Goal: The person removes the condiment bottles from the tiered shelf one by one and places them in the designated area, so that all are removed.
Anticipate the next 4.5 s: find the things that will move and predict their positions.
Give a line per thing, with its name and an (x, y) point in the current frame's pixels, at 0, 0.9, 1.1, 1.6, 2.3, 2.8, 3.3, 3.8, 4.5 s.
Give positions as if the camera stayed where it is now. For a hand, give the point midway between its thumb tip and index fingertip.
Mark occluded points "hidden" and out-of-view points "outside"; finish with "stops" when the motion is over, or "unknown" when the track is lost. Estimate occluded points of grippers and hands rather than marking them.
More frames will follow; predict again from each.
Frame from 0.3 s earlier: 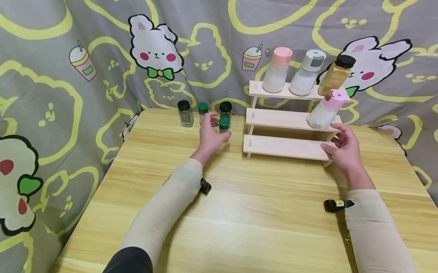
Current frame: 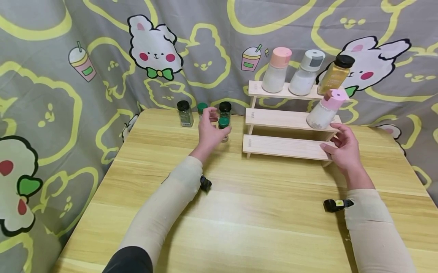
glass shaker with lilac-pink cap: (326, 109) (326, 109) (326, 109) (326, 109) (326, 109) (326, 109) (329, 107) (326, 106) (315, 104)
left hand: (224, 117) (246, 103) (254, 105) (284, 108) (310, 109) (324, 110) (332, 109) (328, 108) (316, 106)

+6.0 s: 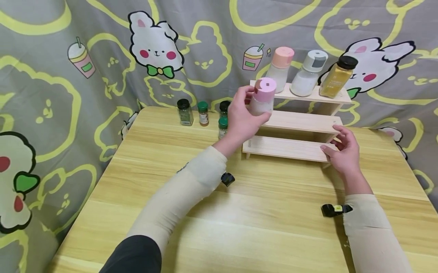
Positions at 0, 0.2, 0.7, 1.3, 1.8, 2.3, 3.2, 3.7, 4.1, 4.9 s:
glass shaker with lilac-pink cap: (263, 97) (250, 93) (224, 91) (203, 100) (197, 111) (198, 120) (201, 126) (201, 127) (201, 127) (209, 123)
left hand: (264, 99) (251, 96) (224, 92) (204, 101) (198, 111) (199, 121) (200, 126) (201, 127) (200, 127) (202, 113)

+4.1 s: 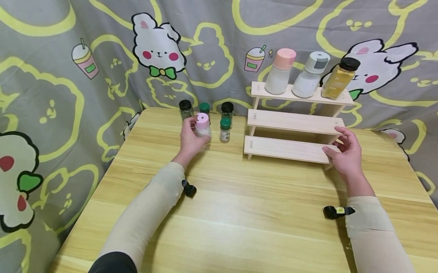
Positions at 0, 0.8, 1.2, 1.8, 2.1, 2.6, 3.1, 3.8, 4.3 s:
left hand: (202, 128) (204, 114) (215, 101) (242, 88) (257, 84) (270, 74) (280, 71) (283, 70) (277, 66)

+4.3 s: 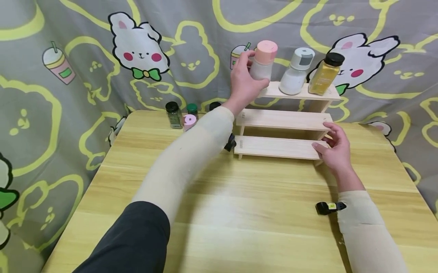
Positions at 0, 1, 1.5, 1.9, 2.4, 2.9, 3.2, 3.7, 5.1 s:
glass shaker with peach-pink cap: (262, 63) (210, 68) (179, 82) (160, 96) (156, 112) (159, 123) (162, 127) (163, 130) (165, 131)
left hand: (262, 64) (211, 68) (179, 81) (160, 94) (156, 111) (159, 123) (162, 127) (163, 129) (162, 121)

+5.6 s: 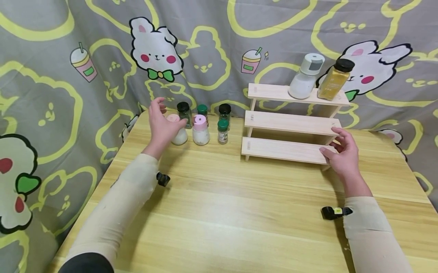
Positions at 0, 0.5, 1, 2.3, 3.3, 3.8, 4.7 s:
left hand: (175, 108) (185, 97) (202, 91) (258, 73) (302, 69) (307, 74) (306, 71)

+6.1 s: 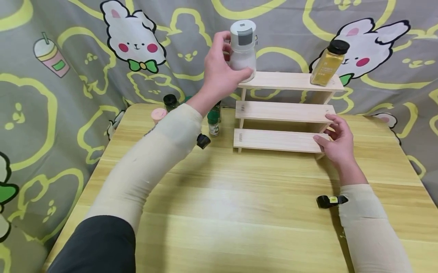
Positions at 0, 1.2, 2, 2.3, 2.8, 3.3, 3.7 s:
glass shaker with gray cap: (243, 51) (177, 76) (153, 107) (153, 118) (152, 129) (156, 138) (157, 142)
left hand: (244, 51) (177, 73) (152, 106) (152, 116) (150, 129) (153, 139) (154, 143)

